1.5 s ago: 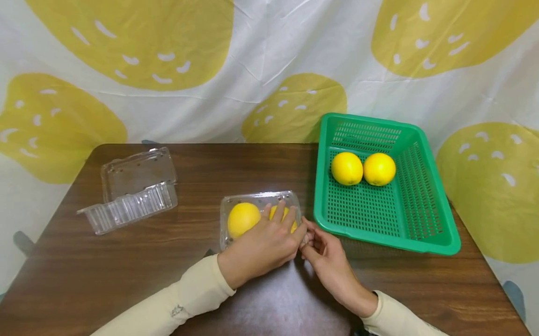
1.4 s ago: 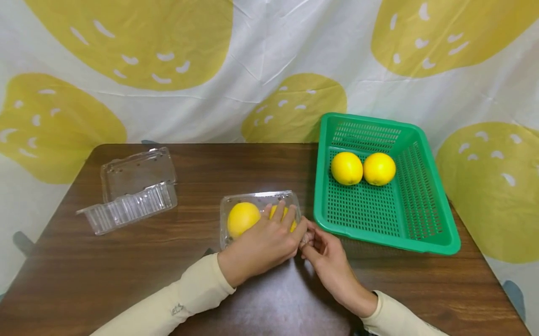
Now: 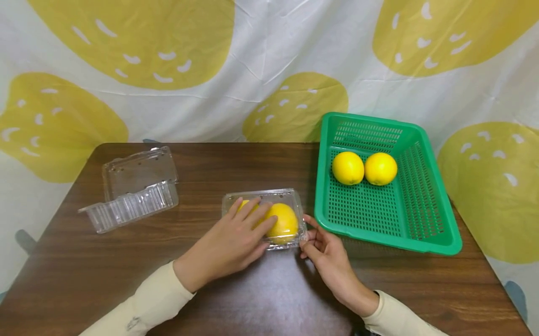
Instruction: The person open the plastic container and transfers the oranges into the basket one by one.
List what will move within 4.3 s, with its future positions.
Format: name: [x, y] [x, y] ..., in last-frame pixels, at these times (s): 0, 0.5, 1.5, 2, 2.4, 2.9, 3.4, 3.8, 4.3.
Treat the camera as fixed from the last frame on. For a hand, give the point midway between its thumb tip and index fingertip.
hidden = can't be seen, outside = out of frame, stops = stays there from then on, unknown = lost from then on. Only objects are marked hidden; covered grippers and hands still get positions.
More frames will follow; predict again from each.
left hand: [275, 227] [259, 229] [241, 230] [242, 230] [241, 228] [239, 228] [238, 228] [239, 223] [240, 224]

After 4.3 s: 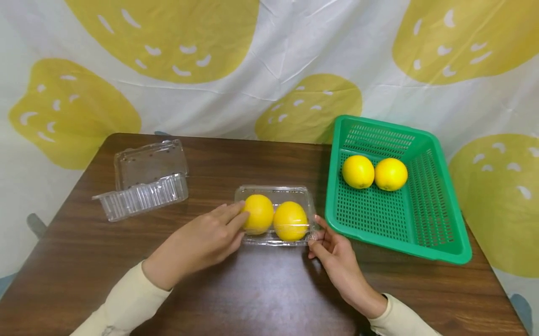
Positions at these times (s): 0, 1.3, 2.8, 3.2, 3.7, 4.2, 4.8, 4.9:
clear plastic clamshell container: [275, 217] [273, 204] stops
left hand: [249, 221] [242, 174] [247, 205] [248, 214] [245, 221] stops
right hand: [311, 225] [309, 226] [310, 226] [310, 226] [310, 226] [310, 234] [286, 250] [283, 247]

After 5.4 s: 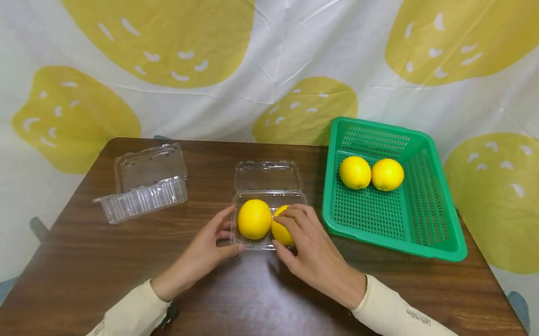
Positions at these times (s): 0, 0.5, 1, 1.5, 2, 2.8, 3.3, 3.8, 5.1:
orange: [254, 219] [254, 219] [254, 219] [253, 218] [254, 217] [260, 225] [279, 234] [300, 227] [352, 193]
right hand: [277, 229] [266, 220] [260, 217] [255, 215] [256, 216] [262, 223] [280, 234] [300, 225] [348, 192]

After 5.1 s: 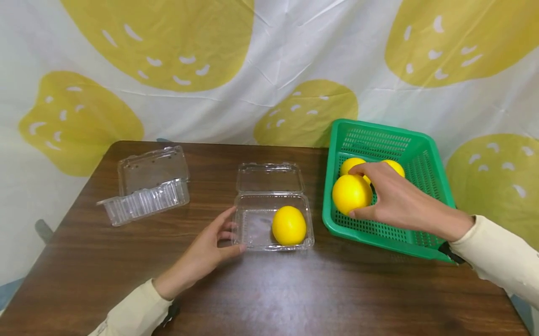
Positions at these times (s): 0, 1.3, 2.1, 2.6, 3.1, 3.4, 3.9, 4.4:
orange: [352, 194] [347, 207] stops
right hand: [349, 193] [344, 204] [322, 187] [300, 207] [290, 221] [288, 224] stops

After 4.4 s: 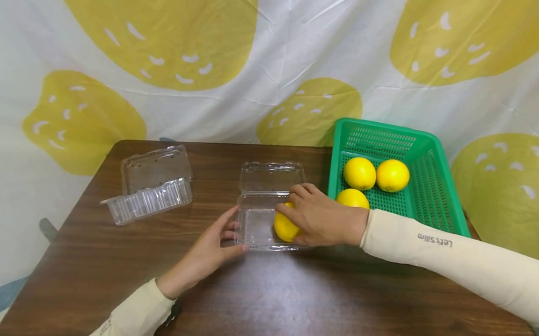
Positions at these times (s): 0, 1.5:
orange: [291, 222] [364, 191]
right hand: [288, 222] [360, 193]

